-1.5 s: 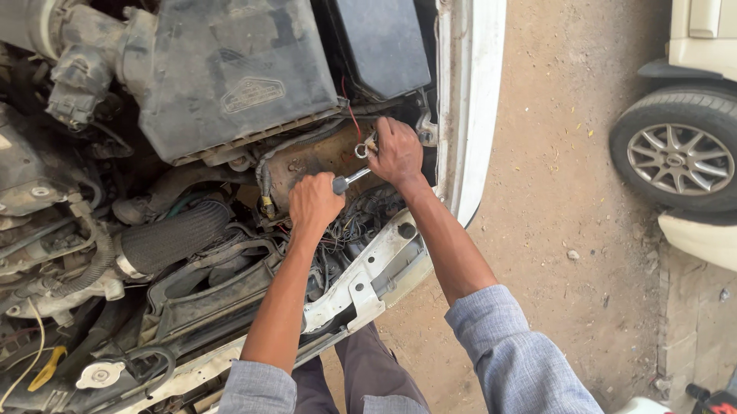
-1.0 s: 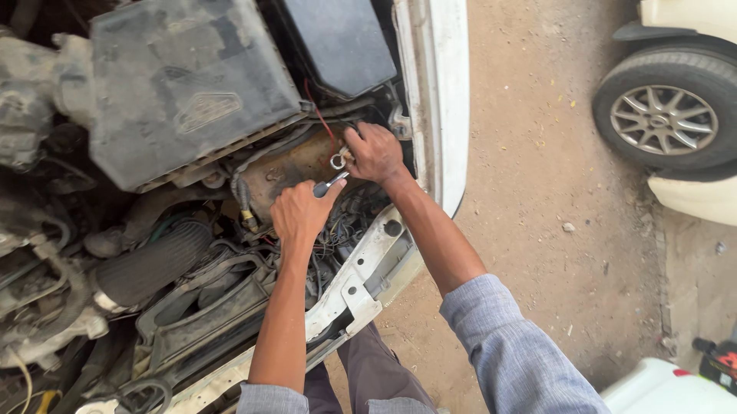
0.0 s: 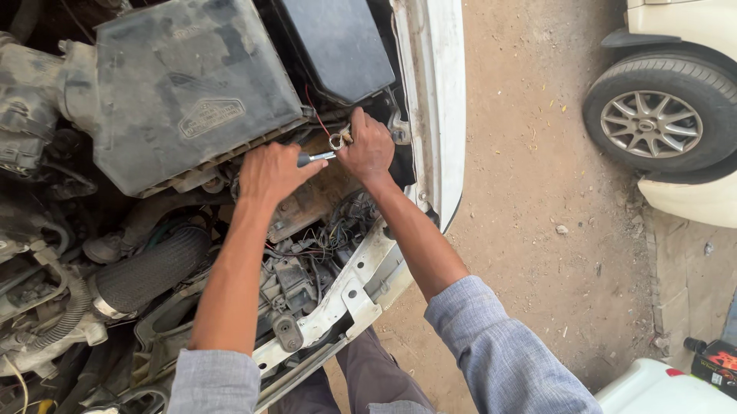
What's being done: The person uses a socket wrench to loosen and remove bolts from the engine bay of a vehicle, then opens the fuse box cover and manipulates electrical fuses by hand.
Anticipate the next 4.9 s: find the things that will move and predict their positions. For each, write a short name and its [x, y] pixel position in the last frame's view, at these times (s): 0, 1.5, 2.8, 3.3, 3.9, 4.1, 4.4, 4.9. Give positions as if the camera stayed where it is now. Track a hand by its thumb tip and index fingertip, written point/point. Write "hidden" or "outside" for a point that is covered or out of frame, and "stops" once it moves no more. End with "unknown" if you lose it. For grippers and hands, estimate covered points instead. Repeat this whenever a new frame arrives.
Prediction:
chrome socket wrench with black handle: [320, 156] [346, 197] [321, 180] [349, 197] [321, 170] [344, 194] [335, 190] [338, 189]
left hand: [327, 168]/[293, 170] [352, 199]/[332, 215] [325, 186]/[295, 189] [353, 201]/[334, 217] [320, 177]/[299, 185] [349, 202]/[332, 213] [323, 209]/[316, 205] [329, 208]/[318, 207]
right hand: [341, 135]/[356, 128] [344, 166]/[351, 149] [343, 151]/[354, 140] [342, 163]/[347, 146] [336, 138]/[344, 128] [336, 159]/[344, 143] [345, 154]/[351, 137] [346, 158]/[353, 141]

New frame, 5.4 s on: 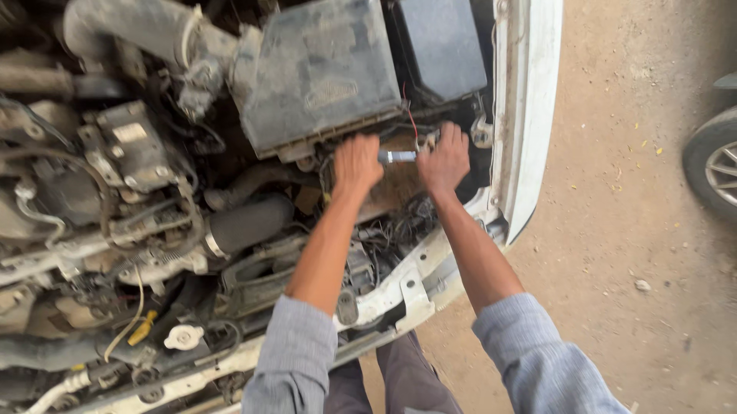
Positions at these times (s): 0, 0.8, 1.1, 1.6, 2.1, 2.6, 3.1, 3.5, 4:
chrome socket wrench with black handle: [401, 156] [412, 220] [366, 287] [345, 354] [348, 358] [345, 357] [358, 382] outside outside
left hand: [371, 161]/[371, 156] [398, 240]/[389, 229] [353, 327]/[340, 309] [344, 394]/[328, 380] [346, 396]/[332, 384] [342, 396]/[328, 380] outside/[331, 403] outside outside
right hand: [429, 142]/[438, 132] [436, 170]/[452, 143] [480, 96]/[469, 106] [466, 92]/[459, 99] [468, 94]/[461, 103] [471, 86]/[460, 101] [424, 189]/[423, 194] [449, 356]/[413, 371] outside

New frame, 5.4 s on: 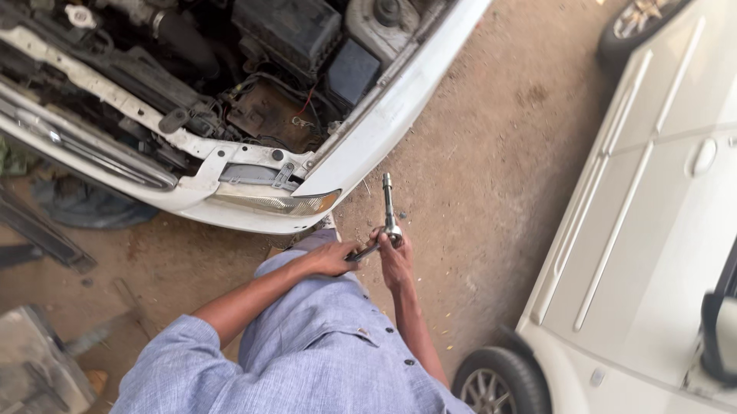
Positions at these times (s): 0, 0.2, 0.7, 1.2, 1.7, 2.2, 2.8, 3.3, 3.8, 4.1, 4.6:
chrome socket wrench with black handle: [378, 239] [401, 210] [423, 95] [419, 42] [425, 39] stops
black plastic fuse box cover: [352, 72] [352, 72] [352, 72] [352, 72] [352, 72] [352, 72] [345, 80] [346, 81] [345, 82] [344, 86] [329, 111]
left hand: [356, 266]/[355, 254] [366, 216]/[362, 205] [326, 174]/[319, 172] [358, 155]/[351, 158] [372, 139]/[368, 141] [344, 107]/[343, 111] [345, 103]/[340, 107] [345, 104]/[343, 107] [339, 109]/[339, 107] [331, 113]/[327, 104] [315, 125]/[315, 116]
right hand: [381, 234]/[381, 221] [386, 202]/[391, 183] [398, 80]/[401, 67] [388, 11]/outside [398, 23]/outside [384, 67]/[366, 38] [369, 84]/[328, 63] [370, 84]/[325, 70] [371, 85]/[328, 75] [366, 86]/[325, 81] [355, 123]/[319, 93]

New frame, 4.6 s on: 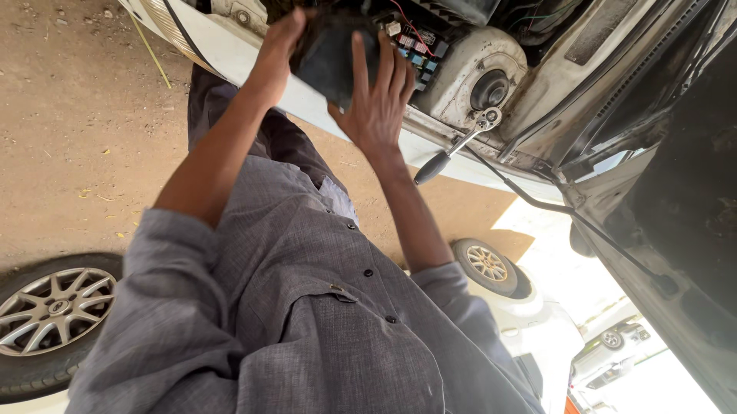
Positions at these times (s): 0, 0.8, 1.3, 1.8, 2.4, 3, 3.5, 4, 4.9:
black plastic fuse box cover: [336, 60] [394, 115] outside hidden hidden hidden hidden hidden hidden
left hand: [307, 32]/[326, 24] [357, 170]/[375, 159] [322, 112]/[324, 86] [319, 123]/[322, 114] [364, 59]/[368, 44] [369, 62]/[373, 42] [360, 66]/[357, 54] [359, 72]/[361, 60] [357, 73]/[360, 65]
right hand: [333, 100]/[360, 37] [417, 137]/[422, 125] [511, 9]/[515, 5] [466, 57]/[462, 53] [422, 89]/[420, 86] [421, 91]/[418, 87] [417, 86]/[416, 85] [400, 51]/[414, 44] [404, 49]/[403, 33]

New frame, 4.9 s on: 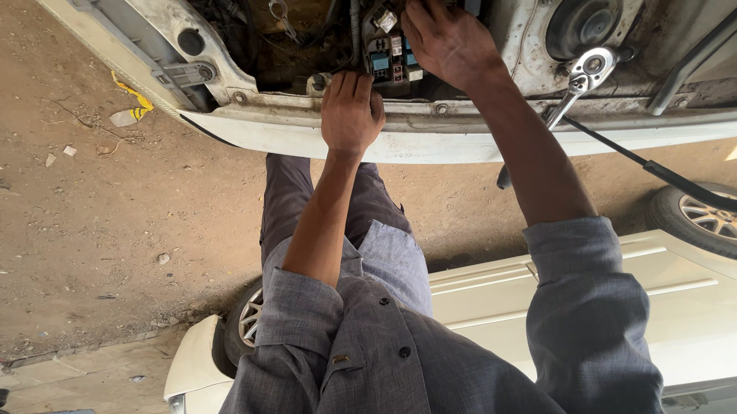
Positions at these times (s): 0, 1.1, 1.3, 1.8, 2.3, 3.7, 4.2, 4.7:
right hand: [425, 26]/[415, 8] [468, 16]/[485, 0] [469, 13]/[484, 11] [469, 31]/[464, 31] [471, 12]/[474, 10] unknown

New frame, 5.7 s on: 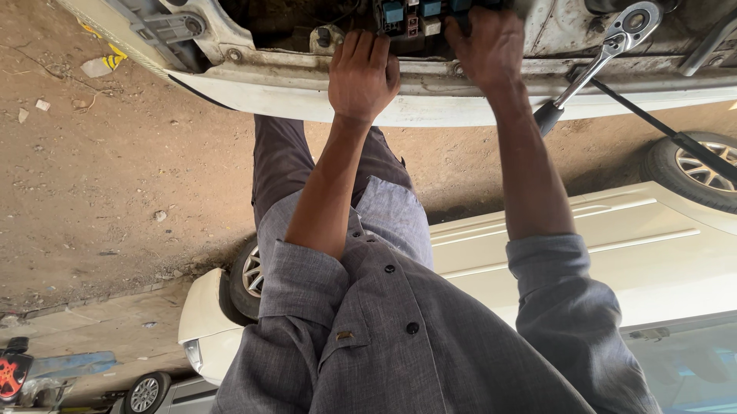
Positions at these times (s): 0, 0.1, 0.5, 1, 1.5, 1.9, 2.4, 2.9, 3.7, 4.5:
small blue relay: [459, 9] [476, 20] [498, 57] [526, 64] [496, 137] [508, 166] [493, 111] [500, 50] [457, 22] [458, 23]
right hand: [457, 18]/[470, 35] [469, 22]/[480, 38] [490, 66]/[495, 45] [513, 79]/[529, 56] [508, 146]/[501, 118] [517, 163]/[508, 148] [475, 112]/[501, 95] [491, 59]/[508, 46] [452, 25]/[465, 29] [454, 27]/[468, 27]

